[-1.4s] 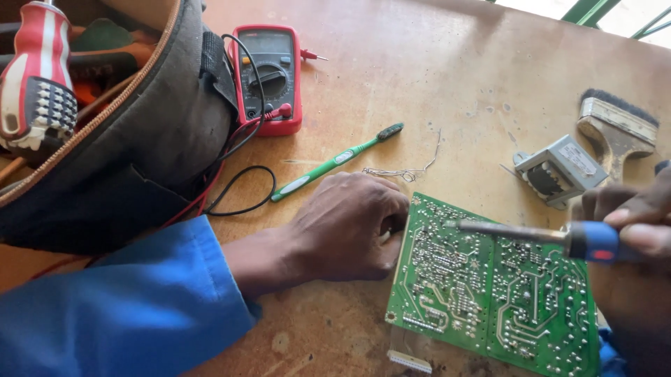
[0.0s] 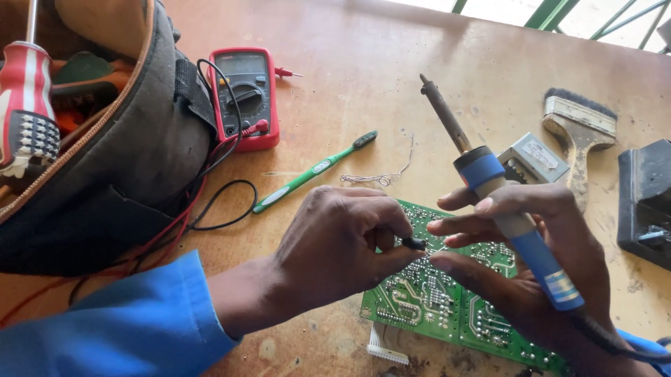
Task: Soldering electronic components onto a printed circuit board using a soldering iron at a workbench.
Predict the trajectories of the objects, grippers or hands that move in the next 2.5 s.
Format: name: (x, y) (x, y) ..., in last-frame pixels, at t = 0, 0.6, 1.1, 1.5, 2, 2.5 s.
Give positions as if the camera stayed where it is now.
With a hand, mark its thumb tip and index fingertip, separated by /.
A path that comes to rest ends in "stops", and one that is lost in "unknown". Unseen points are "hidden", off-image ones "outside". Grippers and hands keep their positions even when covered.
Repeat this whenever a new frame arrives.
blue and grey soldering iron: (493, 191) (486, 193) (494, 186) (495, 185) (502, 182) (510, 178)
small black capacitor: (414, 244) (415, 243) (427, 256) (431, 260) (441, 255) (441, 254)
left hand: (422, 249)/(408, 243) (417, 245)/(400, 247) (429, 257)/(408, 260) (438, 264)/(411, 269) (452, 282)/(418, 277) (443, 268)/(424, 268)
right hand: (440, 266)/(490, 206) (433, 271)/(482, 212) (446, 276)/(495, 201) (456, 269)/(495, 199) (462, 269)/(505, 196) (460, 276)/(515, 195)

